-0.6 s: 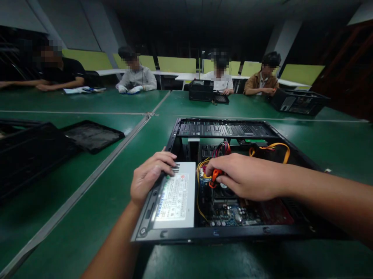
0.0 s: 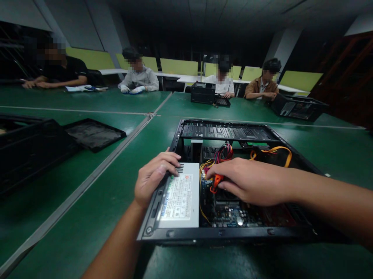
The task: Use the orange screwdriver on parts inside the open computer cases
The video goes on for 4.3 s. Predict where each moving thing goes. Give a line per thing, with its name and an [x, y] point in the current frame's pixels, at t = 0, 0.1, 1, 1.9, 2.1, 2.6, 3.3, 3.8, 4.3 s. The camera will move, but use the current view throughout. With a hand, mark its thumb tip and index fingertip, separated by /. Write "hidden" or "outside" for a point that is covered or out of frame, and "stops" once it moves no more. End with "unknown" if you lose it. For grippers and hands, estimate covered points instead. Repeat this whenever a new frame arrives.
orange and black screwdriver: [216, 184] [217, 172] [211, 171] hidden hidden [170, 188] [221, 189] [235, 184] [224, 185]
open black computer case with silver power supply: [230, 186] [231, 185] [233, 184] [233, 185] [210, 186] [117, 165] [77, 141] stops
left hand: [168, 167]/[178, 179] [167, 168]/[178, 178] [168, 168]/[178, 178] [221, 203]/[224, 182] [215, 203]/[214, 176] [109, 169]/[83, 174] [205, 170]/[203, 174] [224, 194]/[217, 199] [214, 180]/[213, 182]
right hand: [222, 183]/[206, 180] [223, 173]/[210, 171] [210, 172]/[200, 165] [346, 194]/[315, 186] [319, 216]/[289, 187] [143, 190]/[177, 159] [215, 173]/[205, 165] [244, 171]/[235, 173] [228, 194]/[221, 186]

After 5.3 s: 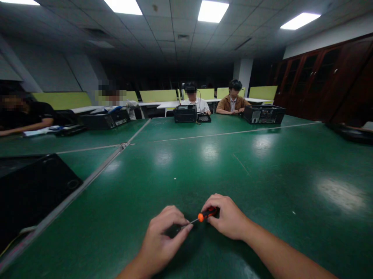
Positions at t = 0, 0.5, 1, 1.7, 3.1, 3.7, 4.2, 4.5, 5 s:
left hand: [190, 226]/[188, 230] [190, 226]/[188, 231] [188, 225]/[185, 231] [188, 221]/[186, 227] [187, 219]/[186, 225] [181, 212]/[173, 229] [190, 223]/[194, 227] [188, 221]/[189, 228] [189, 223]/[190, 228]
right hand: [211, 219]/[202, 216] [211, 219]/[202, 216] [212, 221]/[203, 216] [211, 220]/[203, 216] [207, 221]/[200, 218] [212, 218]/[200, 206] [209, 211]/[208, 205] [212, 225]/[207, 218] [211, 224]/[205, 217]

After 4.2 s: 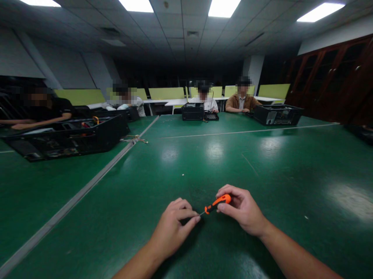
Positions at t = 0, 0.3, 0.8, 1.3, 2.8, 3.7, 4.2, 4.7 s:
orange and black screwdriver: [210, 208] [207, 217] [209, 216] [209, 219] stops
right hand: [218, 207]/[217, 201] [219, 222]/[214, 214] [218, 220]/[212, 213] [222, 222]/[221, 221] [220, 226]/[218, 223] [220, 222]/[217, 221] stops

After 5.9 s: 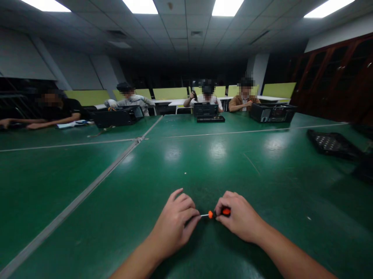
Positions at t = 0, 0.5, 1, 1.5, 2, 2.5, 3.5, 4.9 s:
left hand: [199, 215]/[202, 219] [200, 221]/[201, 224] [199, 216]/[201, 219] [199, 219]/[202, 223] [198, 220]/[202, 223] [199, 222]/[201, 226] stops

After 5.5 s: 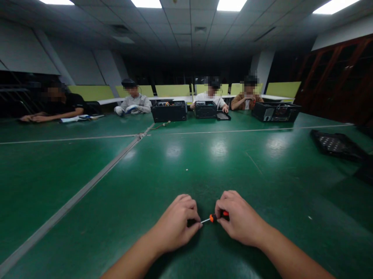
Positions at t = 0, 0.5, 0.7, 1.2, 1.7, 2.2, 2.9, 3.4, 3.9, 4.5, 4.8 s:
orange and black screwdriver: [212, 219] [214, 227] [211, 220] [209, 210] [210, 208] [209, 212] [213, 215] [210, 214] [213, 213] [213, 217] [213, 207]
left hand: [202, 226]/[202, 229] [202, 227]/[201, 233] [208, 236]/[202, 247] [202, 216]/[210, 202] [195, 205]/[212, 219] [210, 232]/[204, 235] [211, 248]/[212, 240] [202, 221]/[206, 219] [197, 204]/[208, 235] [213, 232]/[207, 242] [208, 221]/[214, 221]
right hand: [222, 219]/[218, 221] [224, 232]/[219, 232] [218, 215]/[211, 215] [215, 220]/[207, 210] [215, 213]/[208, 210] [219, 209]/[212, 209] [223, 210]/[214, 208] [214, 219]/[212, 217] [217, 214]/[209, 212] [220, 212]/[211, 211] [216, 213]/[209, 211]

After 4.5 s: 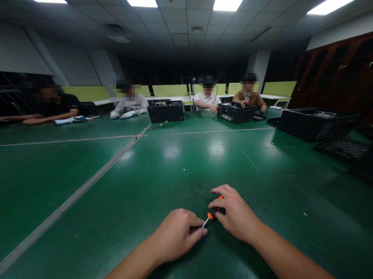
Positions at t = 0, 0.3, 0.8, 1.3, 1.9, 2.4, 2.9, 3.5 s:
orange and black screwdriver: [210, 216] [210, 206] [209, 214] [209, 205] [207, 209] [207, 216] [208, 204] [203, 206]
left hand: [210, 231]/[204, 242] [204, 221]/[211, 221] [205, 229]/[206, 234] [203, 217]/[209, 220] [198, 214]/[202, 216] [208, 234]/[200, 248] [201, 210]/[208, 218] [198, 213]/[201, 215]
right hand: [218, 211]/[208, 210] [213, 212]/[206, 211] [215, 215]/[210, 213] [211, 212]/[206, 212] [213, 212]/[206, 208] [211, 204]/[204, 200] [208, 219]/[206, 220] [212, 207]/[210, 201]

